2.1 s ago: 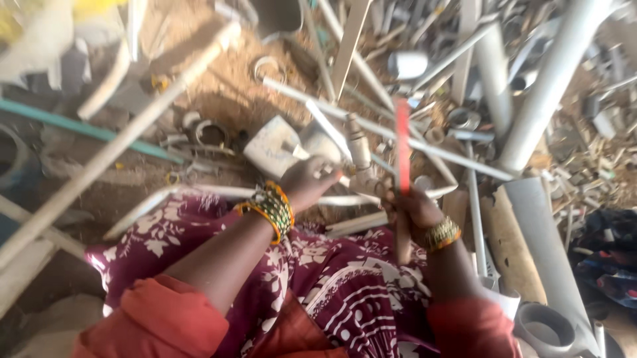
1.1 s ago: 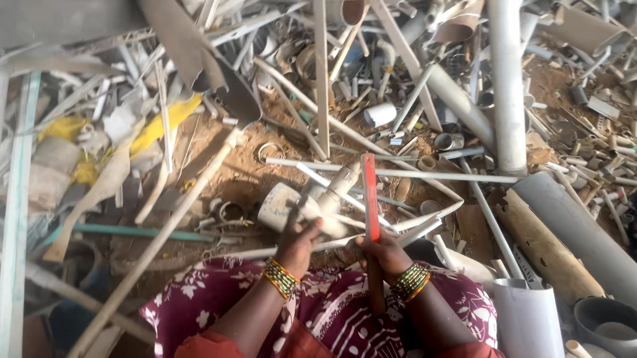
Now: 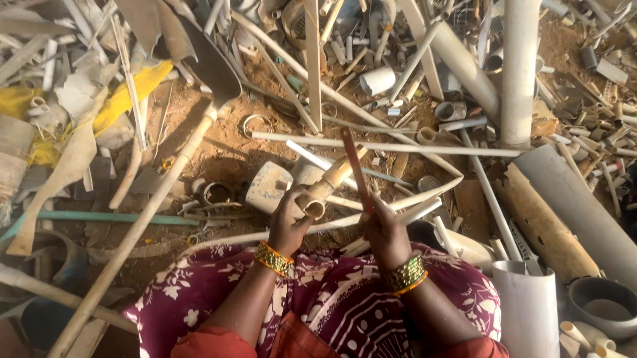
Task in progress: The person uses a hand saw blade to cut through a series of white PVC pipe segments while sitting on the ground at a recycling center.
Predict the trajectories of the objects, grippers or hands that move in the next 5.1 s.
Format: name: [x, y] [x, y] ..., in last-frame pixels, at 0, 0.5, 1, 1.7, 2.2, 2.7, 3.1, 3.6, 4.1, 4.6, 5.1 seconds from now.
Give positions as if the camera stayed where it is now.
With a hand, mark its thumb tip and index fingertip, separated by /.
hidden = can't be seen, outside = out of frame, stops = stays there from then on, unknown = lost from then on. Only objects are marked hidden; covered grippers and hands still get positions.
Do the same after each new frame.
red hand saw blade: [356, 174] [366, 166] [370, 162] [373, 172] [339, 180] [331, 177] [361, 174] [336, 190] [325, 192] [353, 186] [358, 177]
cream PVC tee fitting with pipe stubs: [324, 187] [317, 192] [316, 199] [320, 202] [314, 204] [322, 201] [327, 201] [320, 218] [331, 215] stops
left hand: [316, 213]/[305, 191] [309, 212]/[301, 187] [306, 207]/[308, 189] [308, 212]/[308, 197] [300, 203]/[305, 200] [311, 203]/[308, 197] [315, 201]/[316, 193] [318, 216]/[318, 207] [314, 210]/[323, 209] [305, 204]/[314, 204] [321, 214]/[324, 207]
right hand: [365, 212]/[364, 188] [374, 206]/[375, 184] [381, 204]/[386, 176] [378, 203]/[380, 174] [357, 209]/[355, 184] [349, 218]/[348, 188] [365, 213]/[365, 183] [359, 221]/[352, 193] [345, 229]/[343, 198] [364, 217]/[367, 190] [363, 214]/[368, 186]

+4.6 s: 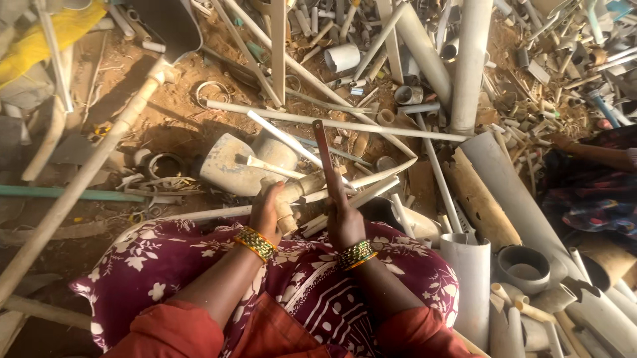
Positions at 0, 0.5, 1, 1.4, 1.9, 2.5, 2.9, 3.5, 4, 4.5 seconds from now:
red hand saw blade: [327, 164] [334, 156] [342, 148] [336, 154] [348, 148] [310, 165] [314, 156] [309, 163] [293, 167] [300, 178]
cream PVC tee fitting with pipe stubs: [302, 189] [305, 189] [312, 189] [312, 190] [321, 187] [308, 198] [311, 200] [311, 197] [312, 189] [311, 190]
left hand: [279, 181]/[287, 181] [296, 191]/[297, 185] [308, 200]/[305, 191] [311, 204]/[308, 195] [314, 206]/[316, 188] [310, 216]/[314, 184] [303, 207]/[312, 186] [306, 199]/[314, 184] [310, 199]/[314, 183] [310, 208]/[307, 183]
right hand: [337, 196]/[342, 169] [337, 193]/[344, 165] [341, 187]/[347, 162] [344, 186]/[351, 159] [347, 185]/[359, 157] [326, 196]/[326, 171] [331, 194]/[333, 167] [327, 194]/[326, 170] [326, 193]/[319, 172] [325, 191]/[313, 173]

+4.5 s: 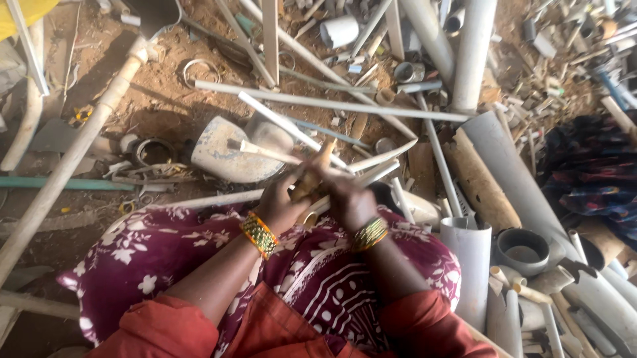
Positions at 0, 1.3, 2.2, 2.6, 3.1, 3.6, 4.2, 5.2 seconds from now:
red hand saw blade: [302, 167] [297, 155] [286, 159] [330, 139] [321, 149] [318, 143] [316, 138] [306, 152]
cream PVC tee fitting with pipe stubs: [314, 179] [315, 184] [317, 185] [314, 179] [279, 154] [288, 153] [271, 155] [281, 173]
left hand: [312, 197]/[308, 172] [316, 196]/[312, 176] [317, 198]/[311, 191] [316, 194]/[314, 163] [296, 175]/[273, 141] [307, 195]/[300, 153] [282, 182]/[269, 153] [307, 191]/[305, 172]
right hand: [328, 181]/[315, 162] [332, 184]/[325, 162] [320, 188]/[312, 166] [339, 175]/[346, 151] [336, 180]/[336, 165] [330, 182]/[328, 161] [330, 188]/[324, 162] [327, 184]/[328, 157]

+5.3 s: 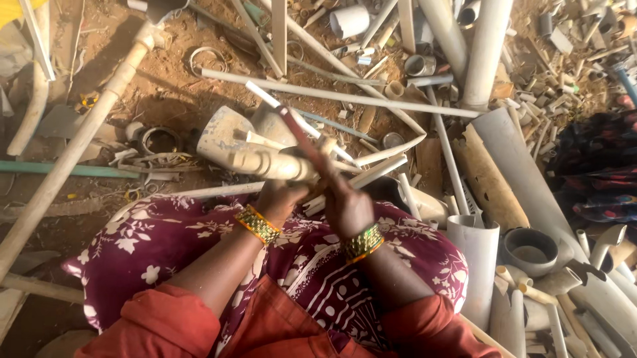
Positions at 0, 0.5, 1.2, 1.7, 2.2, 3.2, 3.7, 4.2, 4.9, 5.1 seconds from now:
red hand saw blade: [305, 142] [302, 146] [301, 149] [311, 132] [344, 122] [330, 134] [337, 125] [332, 124] [327, 196] [280, 209]
cream PVC tee fitting with pipe stubs: [282, 166] [287, 167] [286, 167] [285, 159] [287, 156] [283, 150] [284, 151] [308, 168] [228, 150] [217, 165]
left hand: [311, 187]/[309, 167] [309, 181]/[306, 166] [309, 182]/[304, 166] [308, 181]/[305, 165] [307, 183]/[302, 152] [301, 180]/[296, 150] [297, 177]/[287, 139] [315, 198]/[323, 166] [221, 152]/[232, 157] [203, 171]/[222, 177]
right hand: [329, 176]/[329, 151] [331, 181]/[326, 150] [334, 176]/[324, 147] [335, 171]/[335, 141] [353, 166]/[362, 136] [344, 177]/[347, 145] [344, 177]/[354, 143] [325, 179]/[339, 154] [317, 249]/[319, 207] [330, 238]/[328, 212]

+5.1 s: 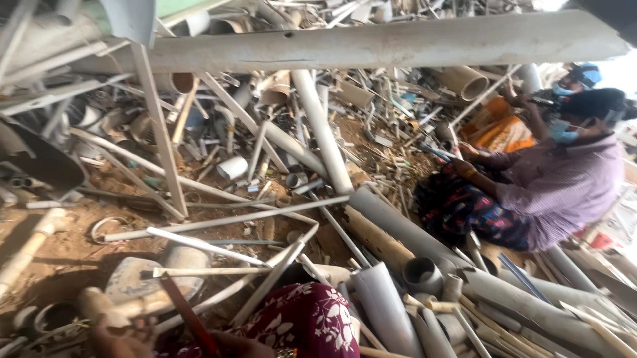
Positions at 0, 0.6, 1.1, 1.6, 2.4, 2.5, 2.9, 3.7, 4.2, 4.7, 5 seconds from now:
red hand saw blade: [189, 316] [163, 307] [197, 281] [196, 280] [228, 231] [226, 229] [183, 263] [216, 245] [201, 240] [179, 261] [196, 257]
cream PVC tee fitting with pipe stubs: [121, 307] [174, 284] [190, 284] [191, 286] [202, 281] [204, 287] [188, 279] [182, 278] stops
left hand: [105, 317]/[129, 319] [128, 299]/[147, 293] [155, 293]/[170, 285] [156, 291]/[179, 289] [173, 292]/[196, 288] [177, 285]/[201, 291] [161, 284]/[167, 276] [162, 288]/[158, 275] [141, 290]/[168, 283] [143, 287]/[174, 279] [143, 288]/[171, 277]
right hand: [245, 324]/[237, 302] [199, 311]/[172, 296] [224, 298]/[204, 276] [223, 301]/[203, 278] [235, 293]/[246, 253] [239, 290]/[245, 248] [220, 297]/[212, 267] [237, 283]/[237, 250] [226, 289]/[221, 258] [221, 303]/[212, 272] [228, 291]/[211, 264]

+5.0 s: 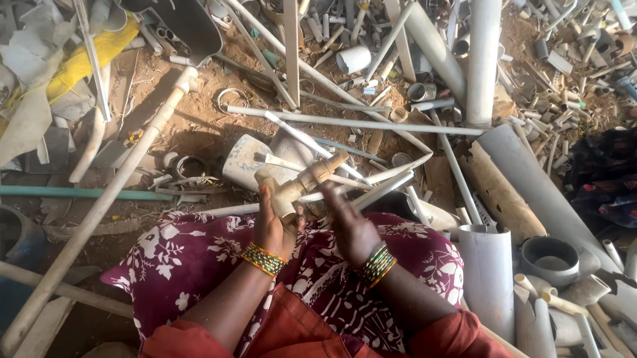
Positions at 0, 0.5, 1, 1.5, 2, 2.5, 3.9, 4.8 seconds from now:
red hand saw blade: [314, 174] [310, 164] [292, 168] [329, 156] [326, 159] [326, 159] [338, 148] [340, 158]
cream PVC tee fitting with pipe stubs: [298, 186] [299, 186] [297, 187] [307, 176] [312, 189] [316, 191] [310, 194] [190, 156]
left hand: [262, 189]/[285, 185] [263, 191]/[279, 182] [264, 187]/[289, 188] [309, 208]/[306, 193] [319, 213]/[313, 208] [314, 216]/[314, 213] [305, 218]/[294, 190] [188, 149]/[156, 145]
right hand: [338, 218]/[329, 187] [333, 215]/[332, 186] [328, 221]/[326, 189] [344, 209]/[350, 179] [351, 204]/[352, 182] [348, 205]/[349, 177] [349, 196]/[346, 173] [358, 205]/[362, 175]

